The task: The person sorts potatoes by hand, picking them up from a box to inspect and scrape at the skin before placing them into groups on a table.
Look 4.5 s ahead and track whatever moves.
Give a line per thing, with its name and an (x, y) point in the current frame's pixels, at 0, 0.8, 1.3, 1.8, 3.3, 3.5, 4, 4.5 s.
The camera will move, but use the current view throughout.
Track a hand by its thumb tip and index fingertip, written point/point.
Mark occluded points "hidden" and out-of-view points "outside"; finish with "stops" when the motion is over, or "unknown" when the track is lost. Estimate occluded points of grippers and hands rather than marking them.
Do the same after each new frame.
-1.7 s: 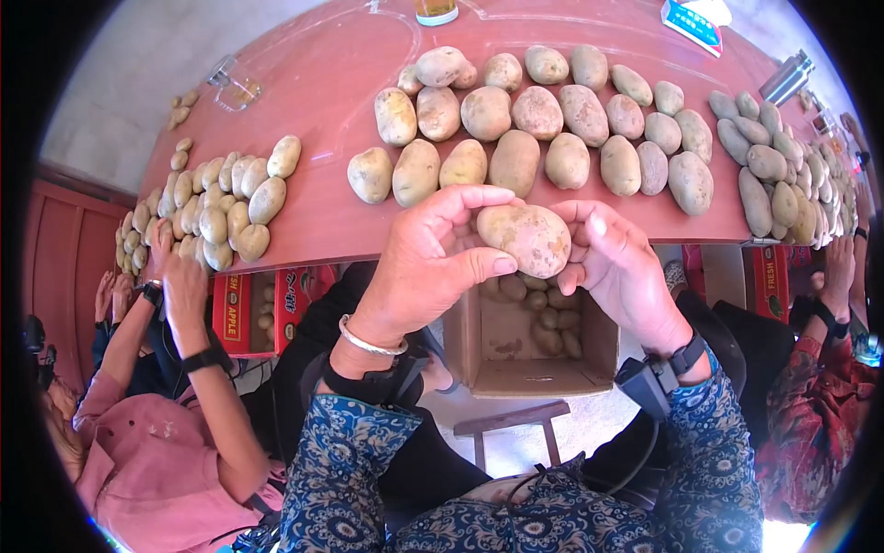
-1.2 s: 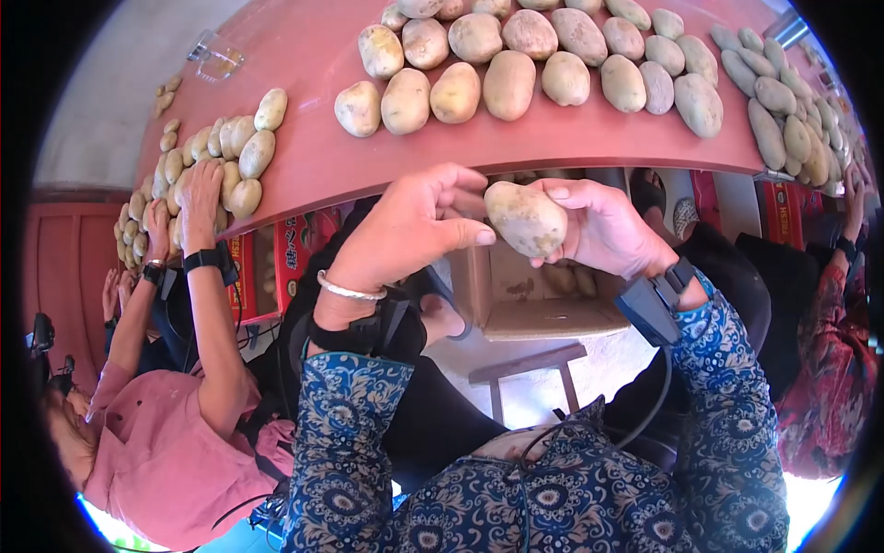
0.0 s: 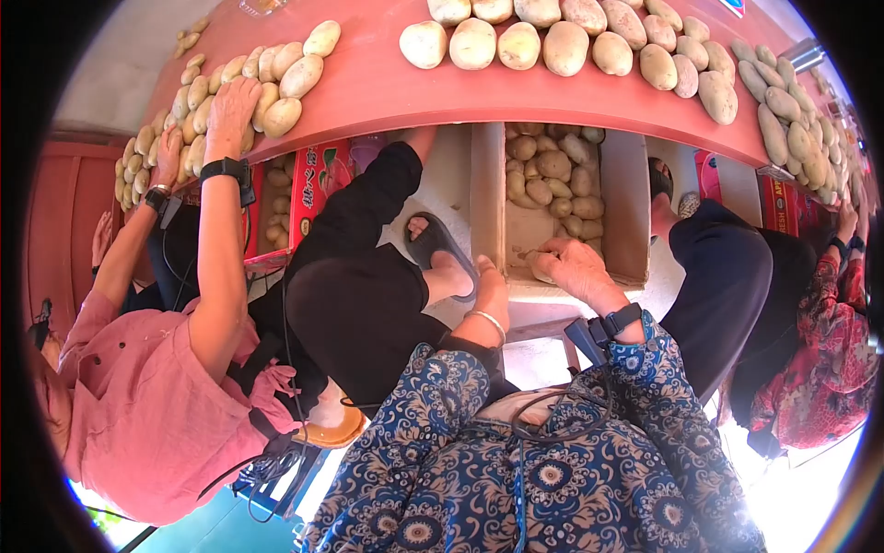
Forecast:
pale oval potato with brown spots: (540, 264) (643, 226) (705, 218) (660, 252) (652, 274) (651, 279) (654, 280) (654, 289)
cardboard box with red-edged white flap: (557, 207) (571, 220) (581, 195) (589, 190) (570, 198) stops
left hand: (474, 258)/(497, 278) (511, 287)/(509, 274) (523, 230)/(519, 216) (560, 269)/(549, 217) (556, 283)/(545, 274) (555, 282)/(544, 273) unknown
right hand: (542, 259)/(547, 256) (675, 214)/(642, 199) (739, 221)/(710, 195) (671, 239)/(665, 235) (656, 264)/(650, 257) (653, 274)/(652, 263) (658, 279)/(653, 270) (650, 294)/(657, 283)

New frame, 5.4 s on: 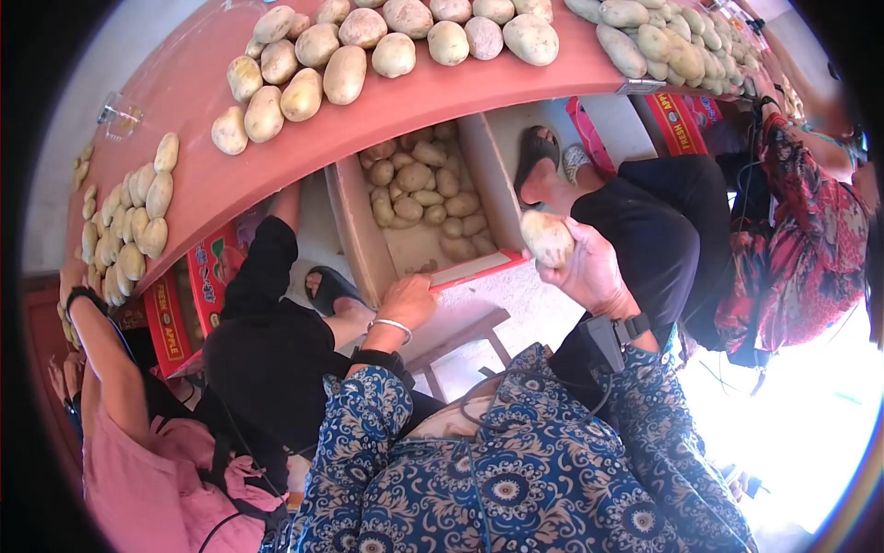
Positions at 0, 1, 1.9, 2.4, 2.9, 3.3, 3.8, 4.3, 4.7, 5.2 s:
pale oval potato with brown spots: (547, 238) (540, 237) (544, 247) (543, 249) (541, 246) (567, 225) (573, 221) (554, 240) (549, 241) (548, 244)
right hand: (571, 217)/(534, 216) (565, 221)/(528, 225) (537, 247)/(545, 236) (539, 242)/(542, 237) (537, 233)/(540, 237) (591, 220)/(562, 204) (603, 215)/(568, 197) (564, 228)/(560, 213) (547, 241)/(554, 218) (546, 241)/(554, 222)

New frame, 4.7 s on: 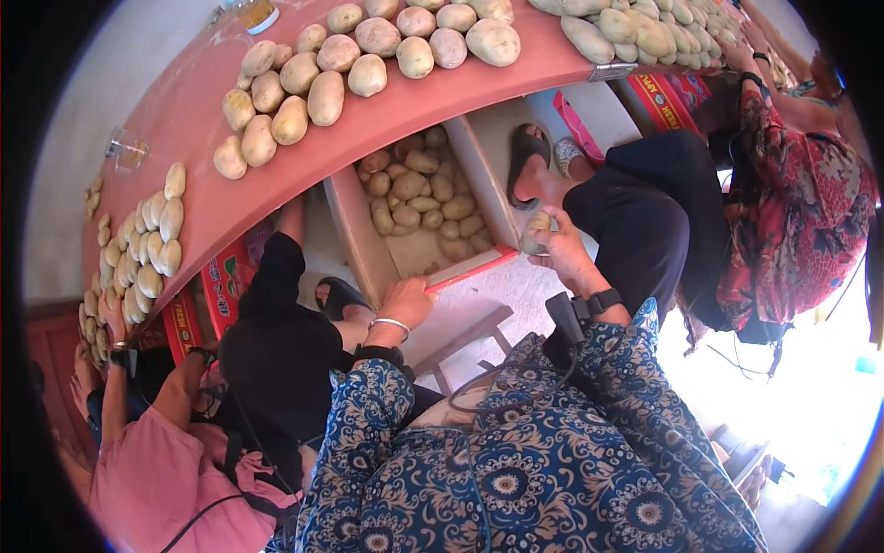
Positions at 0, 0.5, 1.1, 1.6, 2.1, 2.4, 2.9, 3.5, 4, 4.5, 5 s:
pale oval potato with brown spots: (536, 232) (537, 236) (533, 232) (544, 217) (538, 238) (526, 246) (530, 252) (530, 250) (529, 251) (529, 245) (528, 239)
right hand: (532, 233)/(540, 209) (534, 233)/(542, 214) (526, 231)/(535, 208) (582, 212)/(533, 183) (543, 222)/(534, 213) (523, 245)/(527, 225) (525, 248)/(525, 231) (524, 253)/(524, 233) (528, 261)/(526, 232) (521, 256)/(527, 228) (524, 255)/(535, 216)

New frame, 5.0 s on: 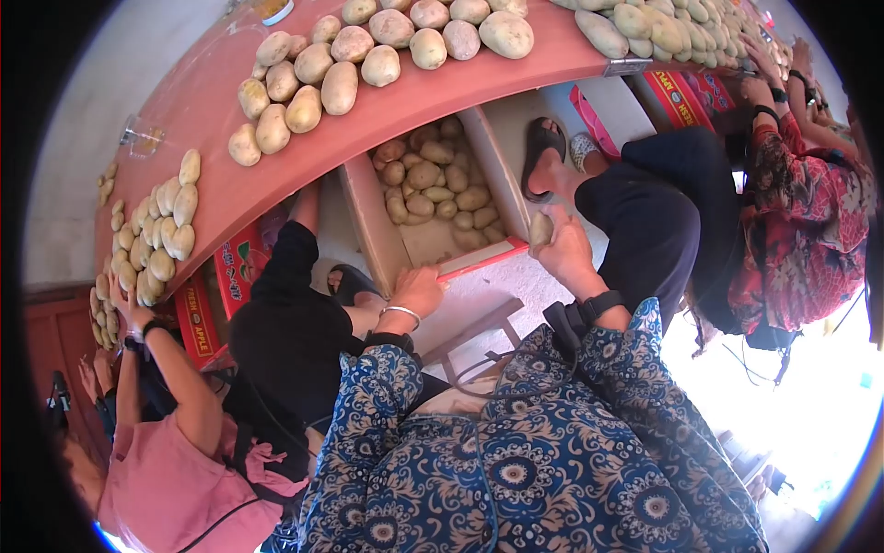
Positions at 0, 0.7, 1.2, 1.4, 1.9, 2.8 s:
pale oval potato with brown spots: (540, 232) (543, 237) (545, 223) (543, 223) (482, 180) (348, 56)
cardboard box with red-edged white flap: (434, 192) (436, 192) (435, 192) (434, 191) (423, 203) (349, 179)
left hand: (444, 283)/(439, 277) (443, 283)/(440, 278) (438, 284)/(439, 277) (438, 282)/(437, 276) (445, 287)/(438, 275) (312, 113)/(346, 135)
right hand: (535, 248)/(548, 209) (548, 221)/(540, 225) (538, 218)/(544, 215) (536, 224)/(547, 215) (531, 166)/(461, 160) (351, 28)/(349, 40)

